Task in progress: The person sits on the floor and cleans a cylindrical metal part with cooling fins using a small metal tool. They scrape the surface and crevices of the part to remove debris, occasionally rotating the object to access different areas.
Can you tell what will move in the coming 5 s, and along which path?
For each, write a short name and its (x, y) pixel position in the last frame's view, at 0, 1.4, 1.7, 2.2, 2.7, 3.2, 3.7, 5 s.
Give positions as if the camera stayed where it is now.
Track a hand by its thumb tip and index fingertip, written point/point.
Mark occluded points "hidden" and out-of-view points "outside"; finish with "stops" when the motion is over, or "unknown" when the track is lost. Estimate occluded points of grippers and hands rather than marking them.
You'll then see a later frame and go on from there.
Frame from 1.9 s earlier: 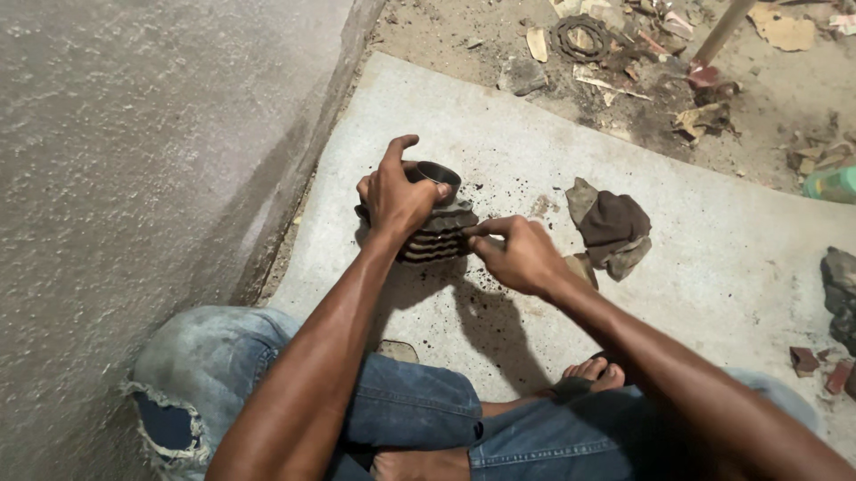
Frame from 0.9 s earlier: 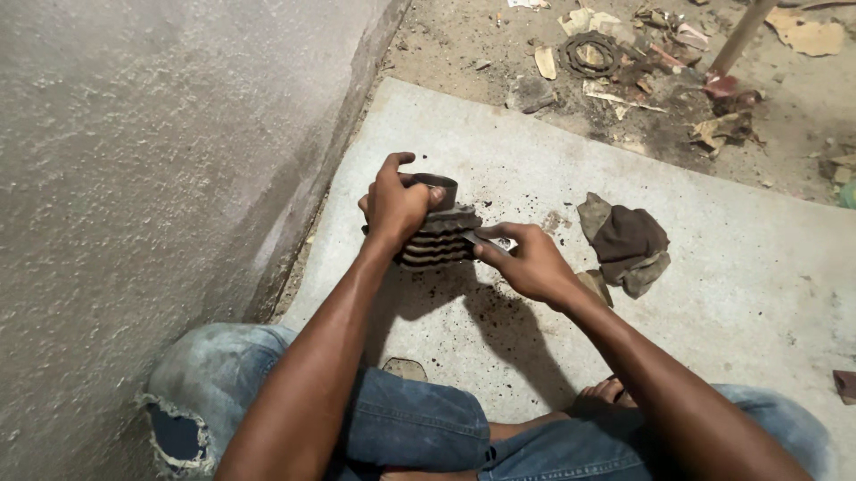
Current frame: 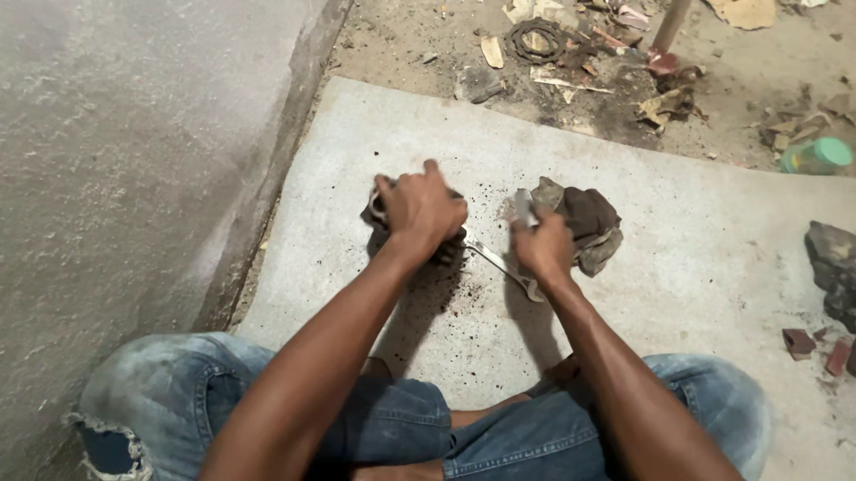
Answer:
finned metal engine cylinder: (416, 227) (406, 256) (405, 257) (404, 256) (408, 253) (407, 252) (410, 250) (406, 240)
flat metal scraper blade: (524, 211) (464, 248) (449, 272) (478, 248) (461, 253) (468, 237) (463, 247) (508, 223)
left hand: (447, 206)/(429, 171) (426, 256)/(396, 205) (426, 254)/(397, 206) (428, 252)/(400, 206) (435, 246)/(408, 205) (433, 242)/(403, 203) (434, 243)/(409, 204) (415, 212)/(384, 191)
right hand: (509, 224)/(521, 209) (467, 265)/(466, 257) (455, 276)/(467, 275) (474, 254)/(487, 258) (461, 263)/(474, 276) (466, 244)/(480, 257) (468, 250)/(474, 259) (502, 229)/(513, 237)

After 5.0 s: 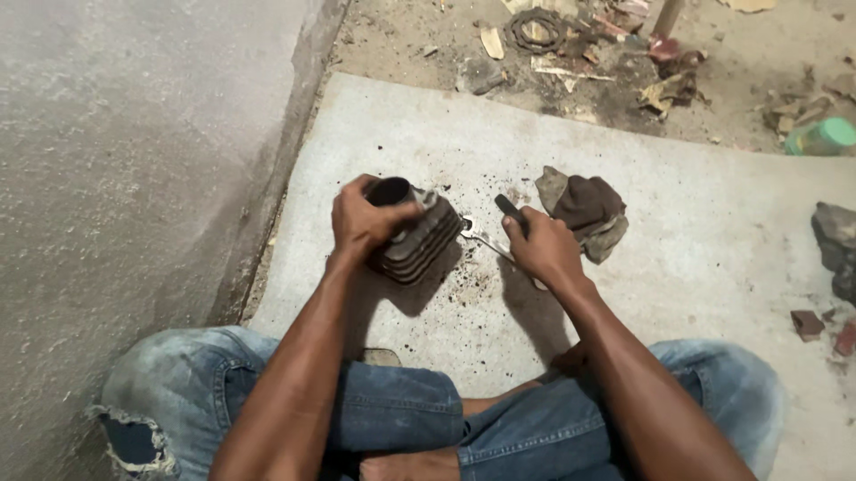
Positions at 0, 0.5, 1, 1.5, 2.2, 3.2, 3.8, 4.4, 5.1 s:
finned metal engine cylinder: (411, 232) (365, 180) (363, 182) (421, 230) (427, 243) (433, 244) (436, 241) (433, 239) (431, 236)
flat metal scraper blade: (512, 214) (500, 212) (518, 208) (502, 204) (495, 234) (479, 237) (477, 231) (476, 225) (507, 192)
left hand: (418, 204)/(387, 184) (411, 187)/(397, 158) (390, 178)/(345, 144) (410, 193)/(409, 201) (431, 209)/(422, 198) (435, 210)/(419, 193) (437, 211)/(421, 190) (434, 205)/(418, 191) (435, 200)/(420, 191)
right hand: (506, 220)/(517, 229) (491, 228)/(502, 231) (515, 218)/(522, 227) (507, 214)/(509, 201) (502, 243)/(493, 230) (477, 236)/(492, 235) (489, 202)/(511, 206) (493, 220)/(471, 199) (542, 104)/(529, 92)

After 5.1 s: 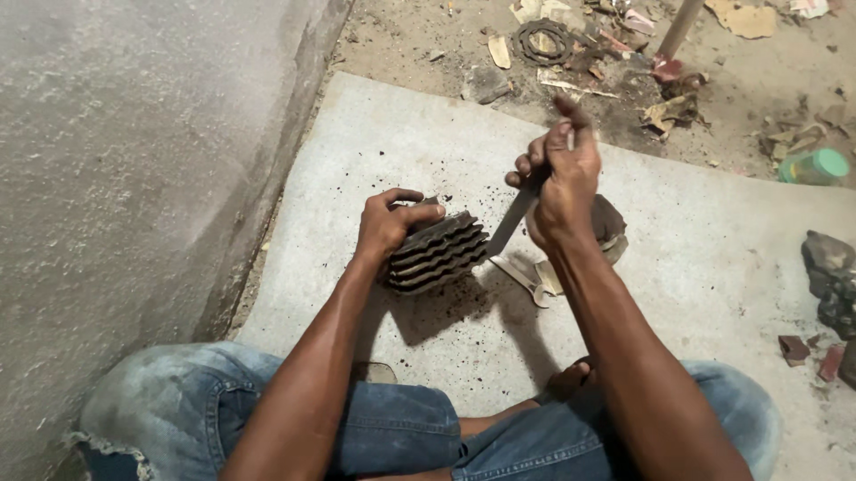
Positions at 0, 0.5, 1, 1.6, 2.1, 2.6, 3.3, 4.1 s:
flat metal scraper blade: (518, 210) (511, 204) (501, 211) (493, 215) (506, 210) (500, 216) (488, 216) (497, 212)
right hand: (561, 123)/(546, 108) (532, 156)/(515, 208) (528, 157)/(521, 210) (517, 150)/(516, 206) (554, 142)/(544, 192) (548, 149)/(534, 195) (545, 159)/(527, 206) (565, 156)/(545, 199)

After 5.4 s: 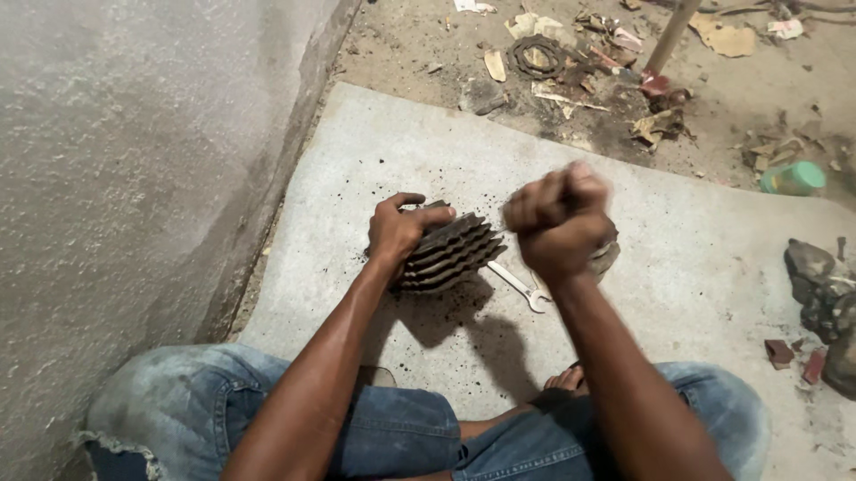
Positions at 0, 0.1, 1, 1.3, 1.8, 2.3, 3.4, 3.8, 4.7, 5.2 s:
flat metal scraper blade: (514, 224) (501, 227) (495, 218) (510, 222) (500, 223) (505, 220) (498, 220) (486, 233) (487, 263) (478, 269)
left hand: (448, 213)/(421, 201) (449, 214)/(423, 199) (440, 214)/(415, 201) (434, 209)/(409, 202) (430, 207)/(412, 203) (427, 206)/(413, 206) (429, 206)/(411, 208) (433, 204)/(417, 210) (434, 220)/(413, 214) (434, 219)/(408, 210)
right hand: (576, 175)/(563, 218) (542, 178)/(532, 217) (544, 178)/(534, 223) (571, 171)/(554, 218) (568, 182)/(546, 219) (579, 172)/(558, 208) (586, 168)/(565, 218) (550, 183)/(532, 228) (505, 271)/(498, 265) (490, 280)/(486, 274)

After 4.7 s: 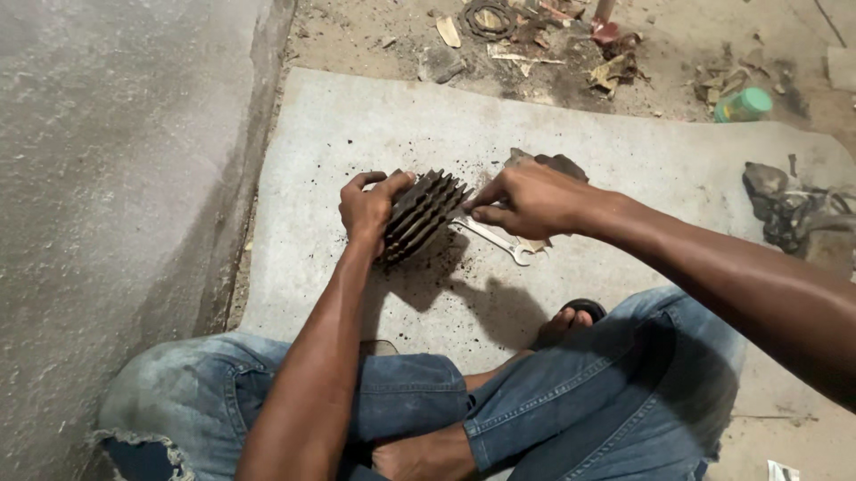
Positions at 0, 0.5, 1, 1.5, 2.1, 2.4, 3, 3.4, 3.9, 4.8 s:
right hand: (481, 214)/(474, 212) (467, 225)/(463, 223) (475, 219)/(467, 217) (456, 226)/(460, 228) (456, 220)/(465, 215) (458, 242)/(463, 230) (455, 225)/(469, 216) (454, 236)/(460, 226) (473, 213)/(483, 202) (463, 220)/(476, 210)

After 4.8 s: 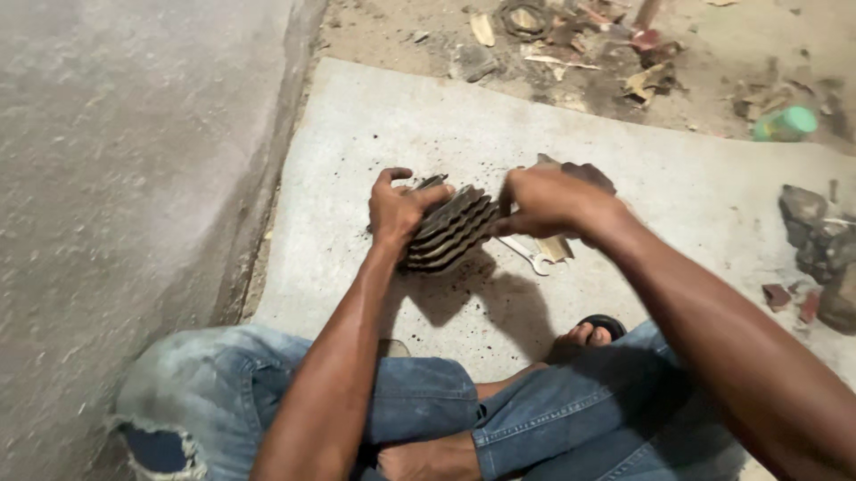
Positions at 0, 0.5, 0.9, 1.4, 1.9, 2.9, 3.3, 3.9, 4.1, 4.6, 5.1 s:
flat metal scraper blade: (495, 220) (497, 196) (509, 197) (510, 153) (512, 165) (519, 156) (494, 172) (499, 172) (536, 150) (535, 145) (514, 160)
left hand: (448, 188)/(409, 173) (448, 192)/(410, 174) (449, 197)/(421, 172) (450, 180)/(433, 182) (451, 184)/(437, 192) (445, 182)/(436, 191) (453, 187)/(442, 191) stops
right hand: (497, 232)/(510, 221) (504, 201)/(515, 197) (531, 205)/(518, 186) (514, 114)/(503, 128) (578, 103)/(540, 156) (580, 93)/(552, 143) (555, 104)/(532, 156) (568, 102)/(544, 157) (592, 95)/(559, 144) (605, 86)/(566, 142) (575, 101)/(554, 144)

